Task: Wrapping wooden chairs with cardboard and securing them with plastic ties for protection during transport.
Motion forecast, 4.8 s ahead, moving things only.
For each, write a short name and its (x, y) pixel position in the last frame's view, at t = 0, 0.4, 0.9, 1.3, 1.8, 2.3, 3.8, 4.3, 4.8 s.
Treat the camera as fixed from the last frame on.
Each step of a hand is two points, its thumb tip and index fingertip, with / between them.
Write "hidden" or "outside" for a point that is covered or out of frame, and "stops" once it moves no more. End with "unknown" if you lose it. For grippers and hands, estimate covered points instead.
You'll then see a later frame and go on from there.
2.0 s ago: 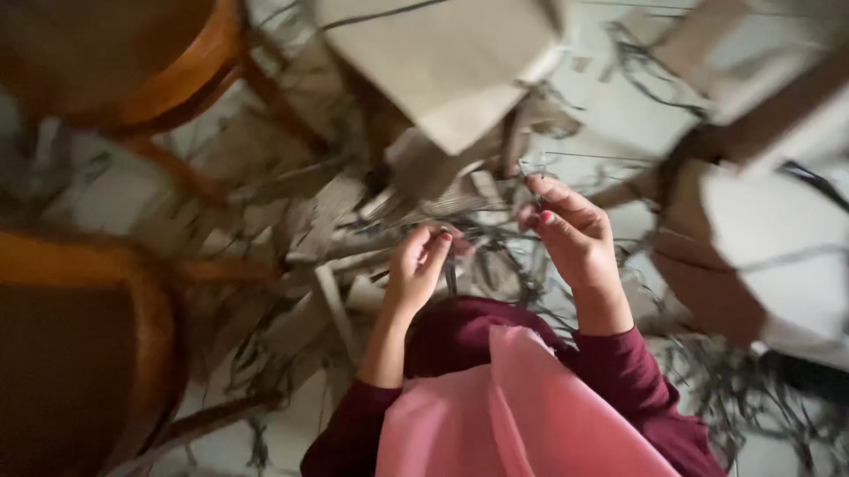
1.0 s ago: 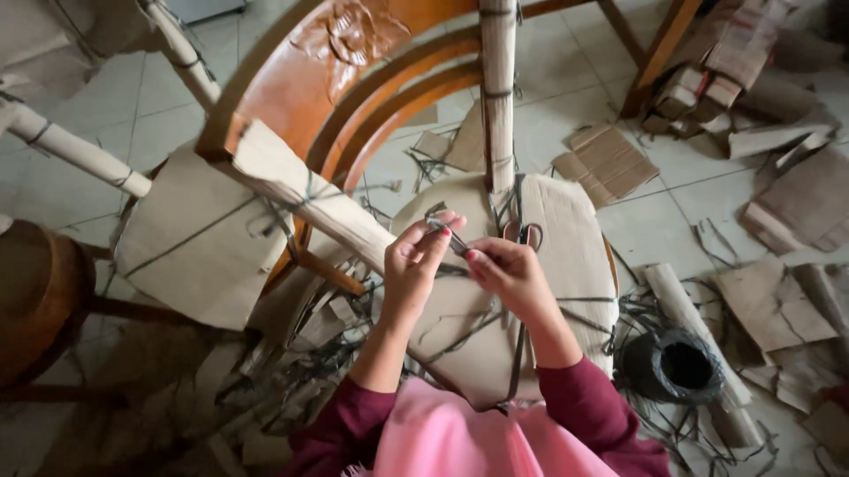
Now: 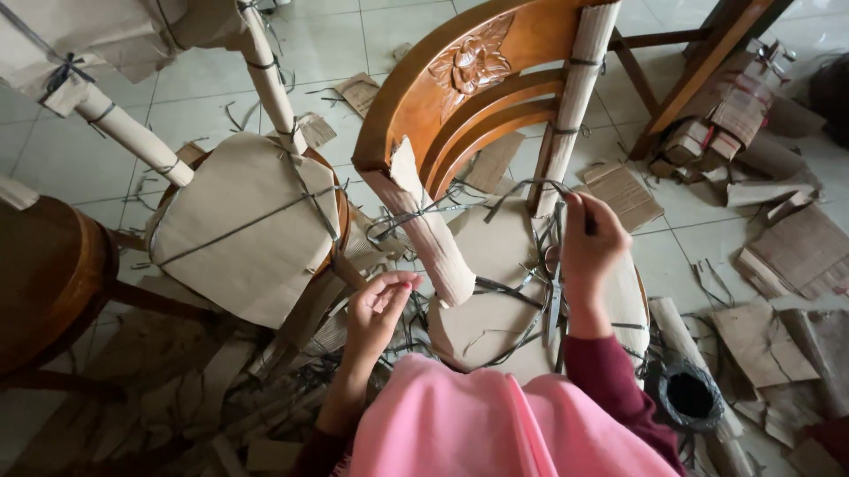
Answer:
dark plastic tie strip: (531, 183) (532, 141) (516, 132) (460, 199) (438, 201) (442, 223) (420, 243) (422, 250) (425, 235)
left hand: (412, 287)/(418, 277) (398, 291)/(403, 282) (403, 289)/(409, 282) (393, 285)/(389, 264) (399, 235)/(395, 226) (399, 275)/(403, 283) (414, 249)/(406, 232) (414, 258)/(416, 260) (389, 246)/(386, 250)
right hand: (571, 199)/(573, 196) (553, 159)/(552, 158) (531, 144)/(531, 142) (467, 184)/(459, 183) (453, 196)/(446, 193) (457, 228)/(455, 225) (431, 250)/(425, 252) (431, 259)/(423, 254) (449, 215)/(450, 222)

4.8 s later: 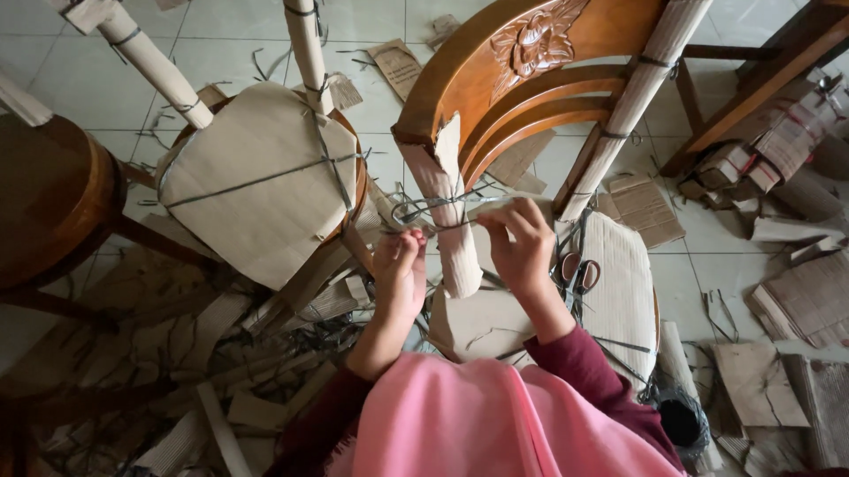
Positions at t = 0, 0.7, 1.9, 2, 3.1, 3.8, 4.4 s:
left hand: (411, 232)/(406, 234) (455, 235)/(453, 239) (460, 230)/(457, 224) (460, 227)/(455, 220) (453, 234)/(446, 227) (462, 238)/(421, 196) (440, 238)/(411, 238)
right hand: (481, 210)/(481, 218) (481, 222)/(485, 223) (468, 232)/(460, 235) (469, 234)/(461, 235) (466, 224)/(459, 228) (459, 235)/(461, 232) (468, 229)/(472, 231)

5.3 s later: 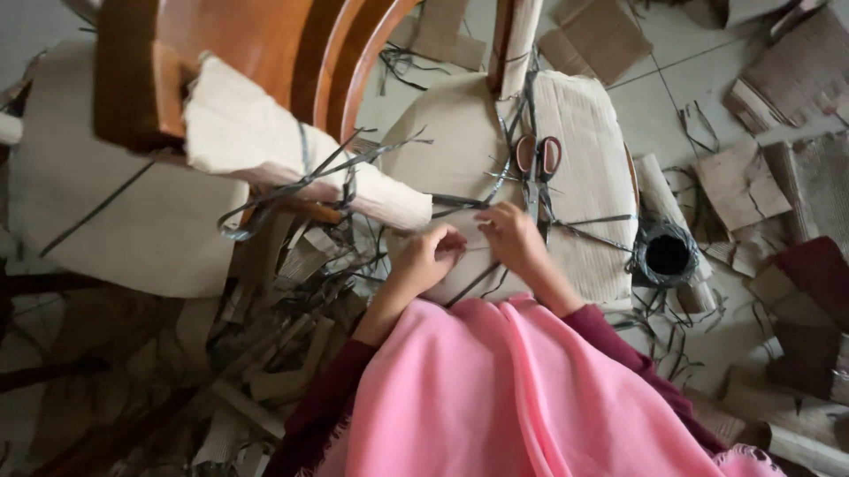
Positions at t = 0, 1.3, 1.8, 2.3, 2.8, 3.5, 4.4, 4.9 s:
dark plastic tie strip: hidden (487, 229) (461, 228) (471, 231) (426, 214) (421, 114) (386, 148) (405, 210)
left hand: (459, 251)/(461, 239) (484, 240)/(481, 226) (466, 229)/(462, 243) (469, 243)/(458, 252) (426, 225)/(427, 240) (305, 223)/(303, 202) (327, 221)/(321, 233) (395, 247)/(392, 242)
right hand: (478, 227)/(476, 218) (494, 230)/(499, 227) (504, 236)/(502, 239) (494, 235)/(493, 232) (439, 214)/(432, 212) (483, 106)/(480, 101) (404, 154)/(406, 150) (417, 214)/(413, 213)

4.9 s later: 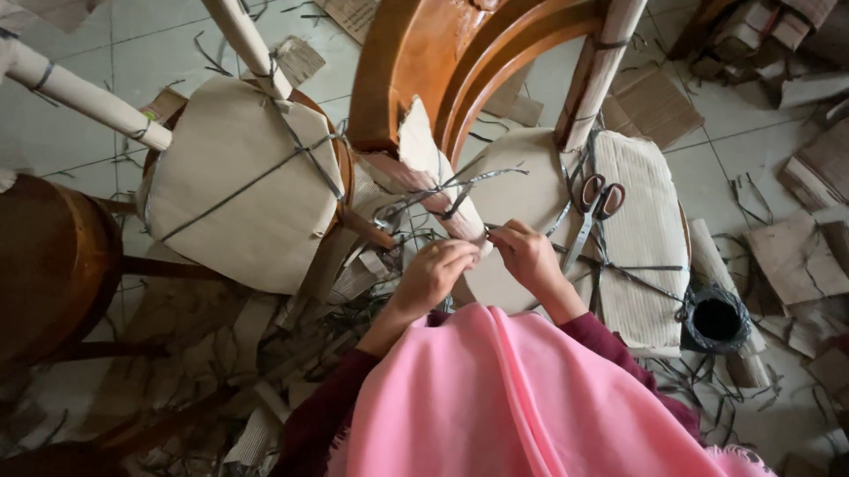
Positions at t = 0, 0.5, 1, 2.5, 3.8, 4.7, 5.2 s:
dark plastic tie strip: (484, 233) (482, 237) (469, 245) (462, 255) (458, 240) (471, 246) (476, 245)
left hand: (473, 264)/(470, 260) (470, 257)/(486, 246) (458, 256)/(463, 250) (451, 257)/(454, 254) (437, 253)/(430, 252) (462, 244)/(465, 249) (469, 246)/(466, 238)
right hand: (493, 239)/(490, 237) (484, 260)/(477, 256) (471, 255)/(466, 258) (466, 260)/(462, 257) (488, 243)/(482, 246) (473, 270)/(472, 273) (471, 269)/(472, 271)

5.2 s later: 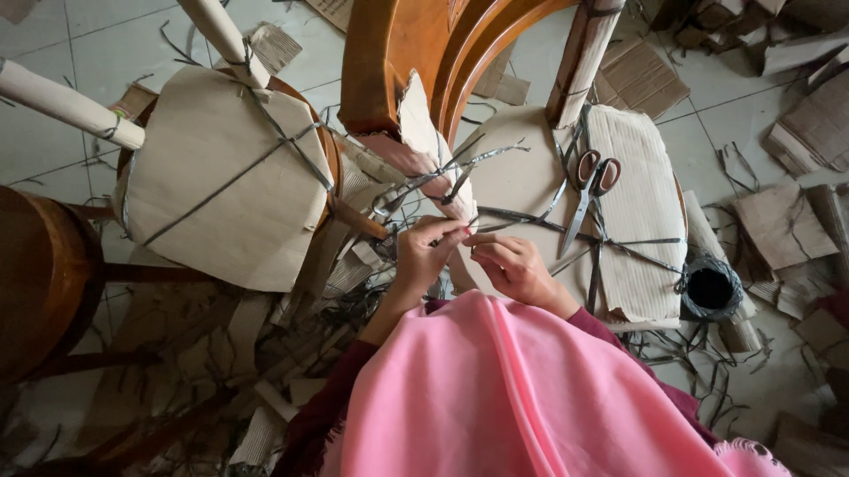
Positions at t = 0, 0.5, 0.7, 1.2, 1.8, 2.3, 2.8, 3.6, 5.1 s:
dark plastic tie strip: (475, 229) (461, 225) (466, 223) (456, 226) (464, 229) (463, 229) (458, 227) stops
left hand: (467, 231)/(463, 223) (472, 238)/(471, 230) (466, 232)/(468, 227) (451, 227)/(445, 225) (450, 237)/(459, 237) (448, 238)/(459, 238) (458, 216)/(440, 213) (456, 235)/(420, 205) (449, 235)/(430, 214)
right hand: (472, 255)/(473, 256) (467, 237)/(460, 233) (473, 229)/(466, 229) (473, 232)/(459, 230) (470, 230)/(467, 232) (466, 233)/(467, 232) (473, 237)/(457, 233) (468, 231)/(463, 232) (489, 230)/(494, 216)

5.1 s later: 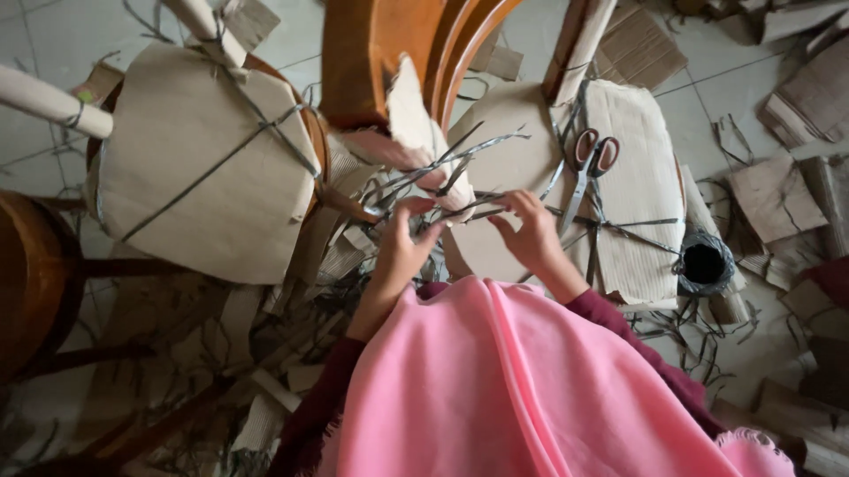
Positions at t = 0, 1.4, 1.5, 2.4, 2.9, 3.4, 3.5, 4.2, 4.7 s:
scissors with red and black handles: (585, 174) (646, 174) (685, 185) (415, 295) (364, 285) (372, 255) (366, 260) (236, 294) (273, 268)
left hand: (448, 224)/(428, 203) (534, 250)/(549, 223) (531, 254)/(544, 231) (400, 262)/(434, 270) (391, 296)/(388, 269) (403, 243)/(405, 228) (394, 255)/(391, 234) (270, 300)/(259, 268) (333, 291)/(316, 264)
right hand: (489, 217)/(494, 203) (610, 207)/(606, 201) (632, 212)/(628, 208) (427, 283)/(443, 283) (388, 272)/(387, 266) (400, 276)/(406, 250) (399, 273)/(402, 246) (297, 296)/(273, 276) (308, 255)/(317, 264)

